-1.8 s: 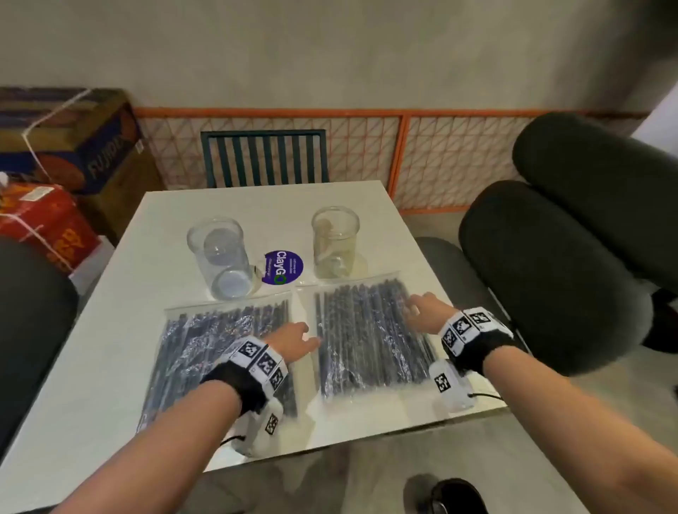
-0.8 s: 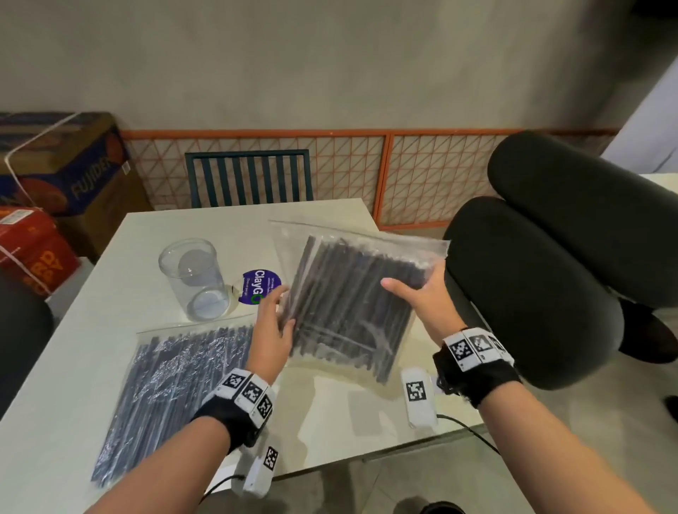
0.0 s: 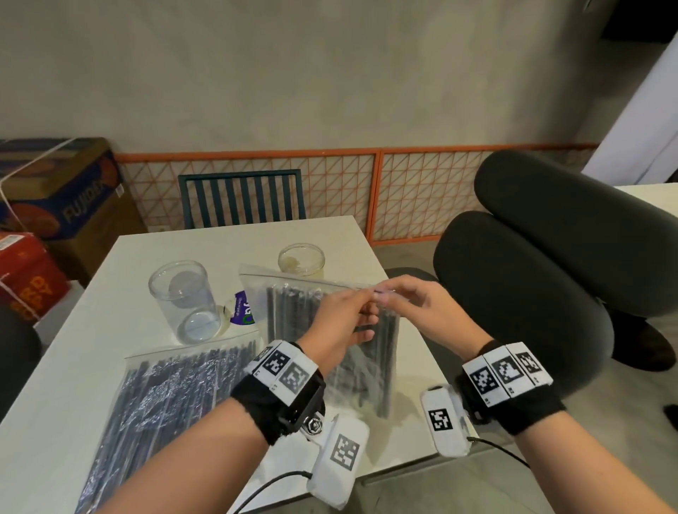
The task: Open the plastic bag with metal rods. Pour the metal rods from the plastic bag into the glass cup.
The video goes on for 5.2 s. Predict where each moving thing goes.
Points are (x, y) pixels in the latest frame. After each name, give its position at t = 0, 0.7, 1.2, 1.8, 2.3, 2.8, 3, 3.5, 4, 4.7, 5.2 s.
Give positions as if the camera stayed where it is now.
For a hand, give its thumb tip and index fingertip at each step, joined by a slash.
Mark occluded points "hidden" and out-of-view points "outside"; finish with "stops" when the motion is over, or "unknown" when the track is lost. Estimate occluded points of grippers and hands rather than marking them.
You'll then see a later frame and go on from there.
clear zip plastic bag: (323, 337) (309, 339) (323, 340) (323, 343) (321, 344) (323, 339) (316, 339) (317, 338) (327, 336) (328, 355) (316, 337)
bundle of dark metal rods: (334, 348) (309, 346) (333, 346) (328, 348) (321, 349) (320, 353) (319, 354) (323, 348) (329, 340) (331, 352) (316, 331)
left hand: (374, 291)/(382, 297) (381, 313)/(381, 322) (334, 285)/(343, 295) (307, 282)/(319, 294) (297, 282)/(306, 295) (285, 299)/(292, 315) (268, 286)/(273, 299) (283, 287)/(280, 279) (276, 293)/(281, 298) (290, 306)/(294, 313) (292, 318)/(272, 327)
right hand: (379, 295)/(374, 290) (396, 287)/(391, 297) (370, 289)/(368, 297) (341, 280)/(336, 285) (312, 284)/(309, 288) (333, 265)/(327, 268) (326, 272)/(321, 276) (324, 275)/(319, 279) (386, 289)/(378, 295) (357, 320)/(382, 338) (349, 330)/(348, 311)

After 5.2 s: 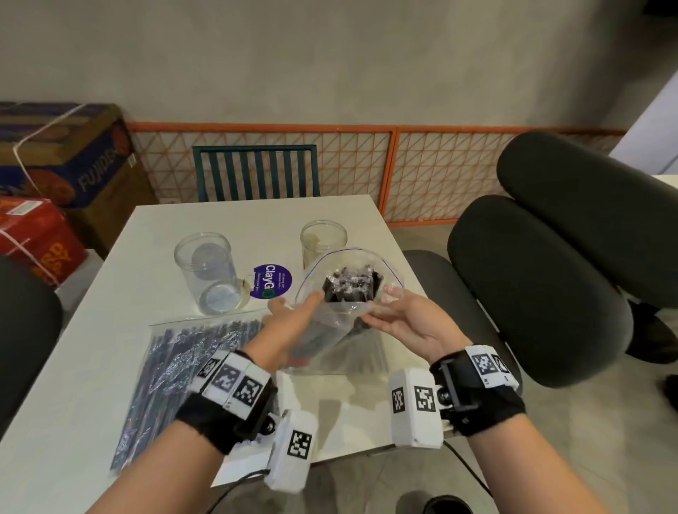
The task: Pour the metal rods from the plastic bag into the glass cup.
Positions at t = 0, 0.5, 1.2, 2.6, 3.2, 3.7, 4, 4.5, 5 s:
clear zip plastic bag: (344, 313) (345, 316) (348, 316) (335, 324) (349, 339) (346, 343) (345, 353) (343, 339) (328, 242)
bundle of dark metal rods: (344, 307) (350, 305) (346, 313) (338, 306) (351, 308) (347, 309) (344, 315) (344, 316) (332, 278)
left hand: (321, 294)/(298, 301) (320, 341)/(312, 321) (322, 286)/(304, 266) (316, 304)/(310, 311) (323, 301)/(324, 312) (303, 306)/(314, 306) (311, 320)/(314, 333) (297, 329)/(319, 330) (321, 243)/(330, 265)
right hand: (378, 308)/(377, 289) (384, 306)/(381, 312) (385, 299)/(369, 301) (381, 285)/(379, 288) (384, 301)/(379, 292) (376, 317)/(369, 311) (386, 339)/(371, 311) (369, 321)/(363, 324) (349, 248)/(369, 234)

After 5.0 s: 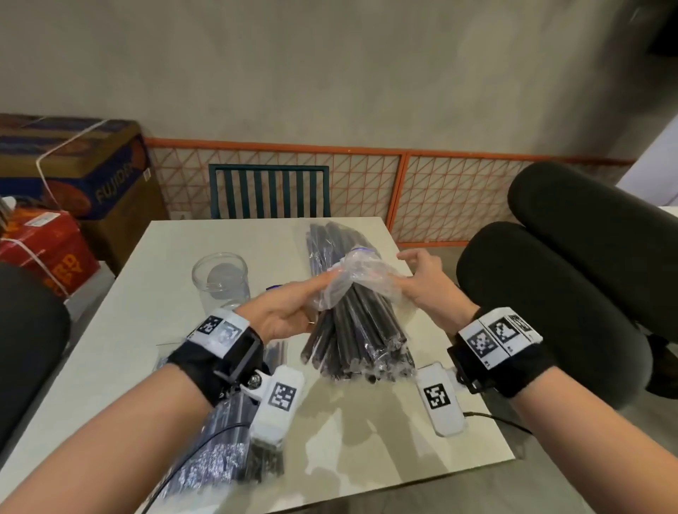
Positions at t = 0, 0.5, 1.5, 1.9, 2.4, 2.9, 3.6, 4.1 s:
clear zip plastic bag: (352, 270) (334, 263) (355, 169) (336, 182) (318, 182) (323, 192) (340, 196) (336, 185)
bundle of dark metal rods: (355, 307) (341, 310) (357, 188) (341, 203) (323, 204) (327, 219) (341, 221) (338, 207)
left hand: (348, 273)/(354, 295) (325, 282)/(327, 283) (351, 188)/(348, 166) (343, 201)/(334, 184) (327, 201)/(321, 188) (341, 216)/(325, 202) (348, 218)/(350, 206) (345, 206)/(337, 194)
right hand: (372, 276)/(390, 262) (340, 294)/(338, 291) (350, 191)/(369, 152) (336, 198)/(350, 166) (324, 186)/(339, 165) (335, 196)/(334, 188) (350, 226)/(346, 201) (346, 215)/(347, 184)

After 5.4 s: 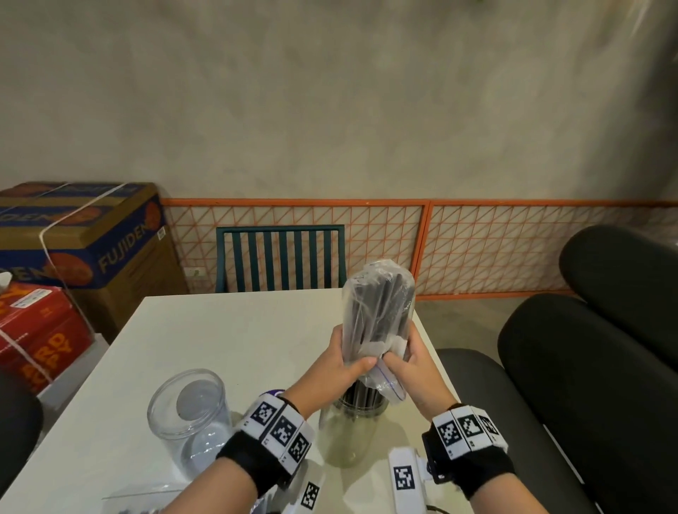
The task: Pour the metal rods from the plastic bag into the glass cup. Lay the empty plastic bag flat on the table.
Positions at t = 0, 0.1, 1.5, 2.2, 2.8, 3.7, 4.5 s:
clear zip plastic bag: (377, 323) (376, 327) (362, 319) (347, 461) outside outside outside
bundle of dark metal rods: (374, 334) (374, 337) (350, 434) stops
left hand: (378, 357)/(362, 324) (377, 361)/(363, 330) (375, 316)/(366, 270) (322, 338)/(350, 351) outside (349, 455)/(373, 470) outside
right hand: (378, 354)/(382, 314) (378, 357)/(381, 320) (380, 324)/(402, 261) (409, 408)/(462, 272) (470, 409)/(489, 423) outside outside

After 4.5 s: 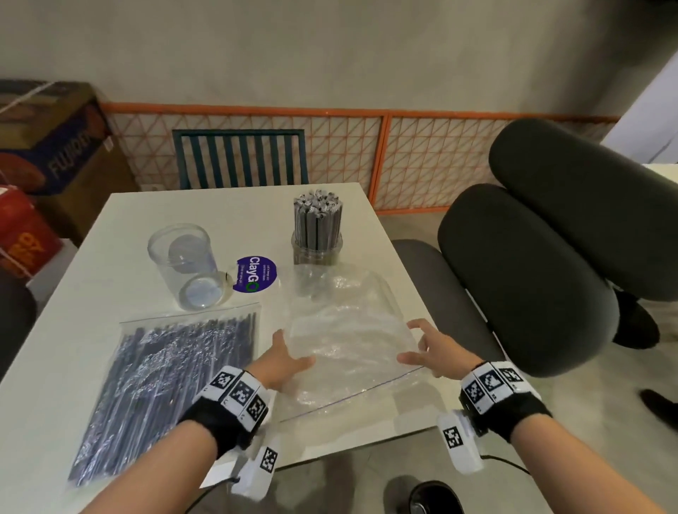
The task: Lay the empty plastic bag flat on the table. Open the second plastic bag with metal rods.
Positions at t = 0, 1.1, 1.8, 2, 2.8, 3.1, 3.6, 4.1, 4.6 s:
clear zip plastic bag: (344, 339) (337, 360) (280, 465) stops
clear zip plastic bag of metal rods: (164, 387) (164, 387) (192, 389) (174, 363) (113, 350) (86, 367) (89, 376) (107, 374) (116, 371)
left hand: (314, 356)/(283, 331) (327, 380)/(316, 330) (150, 415)/(125, 413) (123, 405)/(105, 398) (155, 282)/(159, 290) (164, 282)/(170, 303) (171, 296)/(184, 313) (180, 307)/(199, 316) (148, 309)/(167, 321)
right hand: (395, 355)/(405, 328) (348, 387)/(345, 330) (226, 384)/(245, 370) (215, 376)/(222, 368) (205, 362)/(194, 329) (167, 308)/(170, 272) (186, 298)/(199, 308) (177, 291)/(176, 298) (162, 276)/(154, 272)

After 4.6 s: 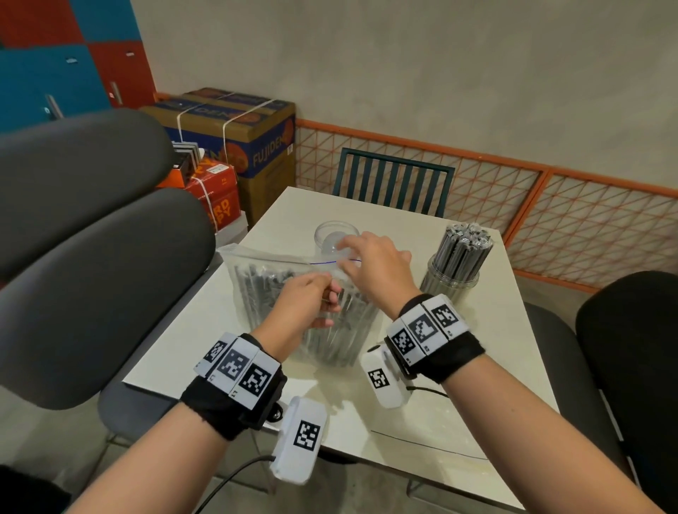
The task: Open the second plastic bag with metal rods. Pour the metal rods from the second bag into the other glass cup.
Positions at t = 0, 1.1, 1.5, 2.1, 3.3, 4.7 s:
clear zip plastic bag of metal rods: (300, 307) (311, 306) (320, 311) (328, 308) (309, 315) (324, 311)
left hand: (328, 273)/(340, 286) (276, 272)/(286, 280) (258, 308)/(268, 317) (280, 262)/(282, 289) (269, 292)/(288, 302) (304, 291)/(309, 312)
right hand: (343, 252)/(336, 248) (324, 244)/(317, 250) (357, 236)/(349, 243) (377, 276)/(380, 281) (344, 286)/(351, 301) (351, 296)/(345, 300)

